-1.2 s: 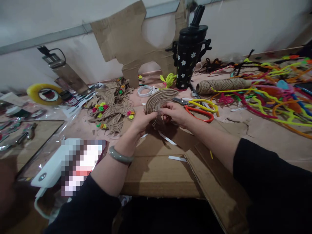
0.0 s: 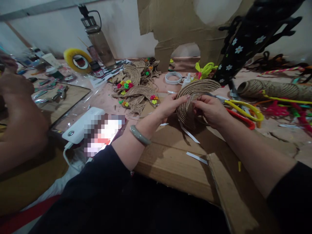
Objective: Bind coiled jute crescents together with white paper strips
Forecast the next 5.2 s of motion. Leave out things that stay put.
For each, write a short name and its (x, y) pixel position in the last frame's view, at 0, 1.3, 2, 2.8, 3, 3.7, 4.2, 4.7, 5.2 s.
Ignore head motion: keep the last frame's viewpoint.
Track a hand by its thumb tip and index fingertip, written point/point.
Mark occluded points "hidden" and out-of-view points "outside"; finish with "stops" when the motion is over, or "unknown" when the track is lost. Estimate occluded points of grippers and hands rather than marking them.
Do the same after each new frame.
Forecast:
coiled jute crescent: (188, 99) (184, 100) (186, 99) (186, 101) (186, 102) (185, 103) (185, 104) (183, 106) (172, 99)
left hand: (193, 97)/(191, 101) (190, 103)/(190, 101) (193, 101)/(191, 102) (194, 104)/(193, 105) (194, 105)/(194, 105) (187, 97)/(188, 98) (189, 97)/(189, 99) (188, 97)/(187, 99) (174, 86)/(177, 85)
right hand: (188, 101)/(192, 104) (188, 105)/(189, 107) (191, 100)/(192, 101) (192, 101)/(194, 107) (191, 103)/(195, 108) (190, 98)/(194, 104) (191, 99)/(194, 103) (190, 103)/(191, 105) (210, 87)/(210, 91)

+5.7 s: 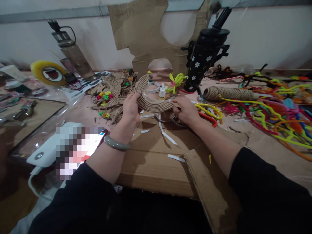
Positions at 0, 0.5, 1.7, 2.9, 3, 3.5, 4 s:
coiled jute crescent: (148, 103) (149, 103) (147, 99) (165, 95) (165, 95) (163, 95) (161, 94)
left hand: (140, 93)/(140, 94) (140, 97)/(135, 91) (135, 96)/(134, 89) (167, 108)/(170, 108) (168, 108)/(170, 109) (165, 107)/(168, 110) (162, 104)/(165, 108)
right hand: (174, 107)/(169, 105) (177, 105)/(174, 101) (192, 88)/(192, 84) (171, 104)/(169, 102) (170, 104)/(169, 102) (189, 86)/(186, 89) (179, 98)/(176, 99)

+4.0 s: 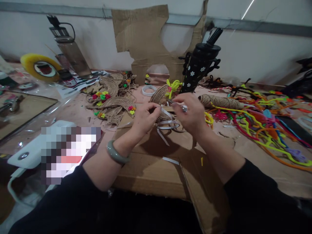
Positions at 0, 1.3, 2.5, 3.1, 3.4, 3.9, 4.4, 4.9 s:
coiled jute crescent: (159, 98) (156, 106) (155, 124) (155, 125) (156, 124) (154, 123) (155, 120) (156, 112)
thin roll of white paper tape: (175, 124) (173, 132) (191, 140) (191, 141) (191, 140) (188, 139) (186, 138) (182, 135)
left hand: (159, 108)/(162, 111) (148, 102)/(142, 88) (166, 116)/(164, 112) (167, 120)/(167, 113) (164, 124)/(167, 116) (161, 122)/(164, 113) (162, 121)/(164, 113) (161, 116)/(161, 109)
right hand: (175, 103)/(173, 103) (164, 111)/(166, 113) (170, 123)/(168, 128) (167, 120)/(166, 123) (166, 120)/(166, 122) (167, 119)/(165, 118) (168, 116)/(167, 117) (167, 113)/(166, 114)

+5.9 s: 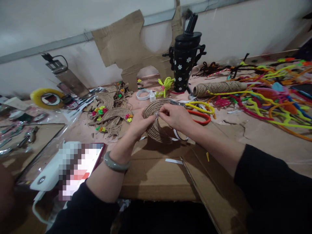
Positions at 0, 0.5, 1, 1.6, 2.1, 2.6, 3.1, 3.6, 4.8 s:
coiled jute crescent: (152, 118) (152, 120) (151, 117) (151, 115) (151, 114) (151, 114) (151, 113) (150, 114) (136, 114)
thin roll of white paper tape: (181, 131) (181, 131) (182, 132) (182, 132) (182, 132) (182, 132) (181, 132) (179, 132) (177, 123)
short white paper strip: hidden hidden hidden hidden hidden hidden hidden (155, 120) (140, 108)
left hand: (159, 116)/(157, 110) (160, 115)/(158, 108) (157, 112)/(157, 112) (156, 119)/(157, 114) (156, 119)/(157, 116) (157, 119)/(158, 116) (156, 119)/(156, 116) (155, 117)/(154, 114) (133, 104)/(129, 102)
right hand: (160, 113)/(161, 115) (161, 113)/(161, 114) (160, 114)/(161, 115) (160, 117)/(158, 119) (159, 117)/(159, 119) (160, 116)/(159, 119) (159, 116)/(159, 119) (159, 113)/(159, 116) (176, 103)/(170, 100)

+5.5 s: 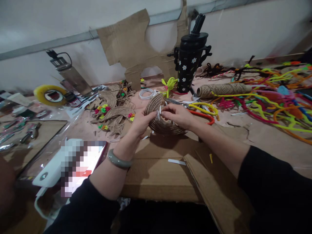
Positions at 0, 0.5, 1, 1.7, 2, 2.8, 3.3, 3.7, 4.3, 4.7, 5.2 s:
short white paper strip: (160, 111) (161, 117) (159, 119) (161, 117) (163, 119) (164, 119) (161, 115) (160, 114) stops
left hand: (160, 113)/(158, 110) (162, 116)/(162, 114) (160, 119)/(160, 115) (158, 115)/(159, 113) (161, 116)/(162, 115) (160, 116)/(162, 114) (158, 114)/(158, 114) (157, 113)/(157, 114) (156, 112)/(155, 113) stops
right hand: (162, 113)/(161, 115) (163, 117)/(164, 118) (164, 118)/(163, 120) (165, 117)/(166, 120) (162, 116)/(165, 119) (163, 113)/(167, 119) (161, 118)/(166, 121) stops

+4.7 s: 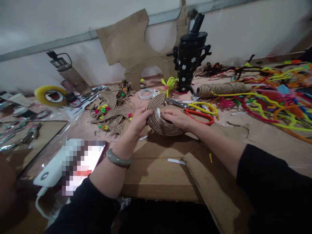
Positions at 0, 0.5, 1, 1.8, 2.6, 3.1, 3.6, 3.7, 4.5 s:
left hand: (155, 112)/(154, 112) (155, 112)/(153, 113) (158, 114)/(158, 114) (162, 120)/(161, 114) (159, 113)/(156, 108) (160, 116)/(159, 115) (159, 116)/(159, 117) stops
right hand: (162, 115)/(166, 120) (160, 116)/(164, 121) (161, 113)/(164, 115) (162, 114)/(164, 117) (162, 112)/(164, 115) (161, 114)/(162, 114) (162, 119)/(161, 119) stops

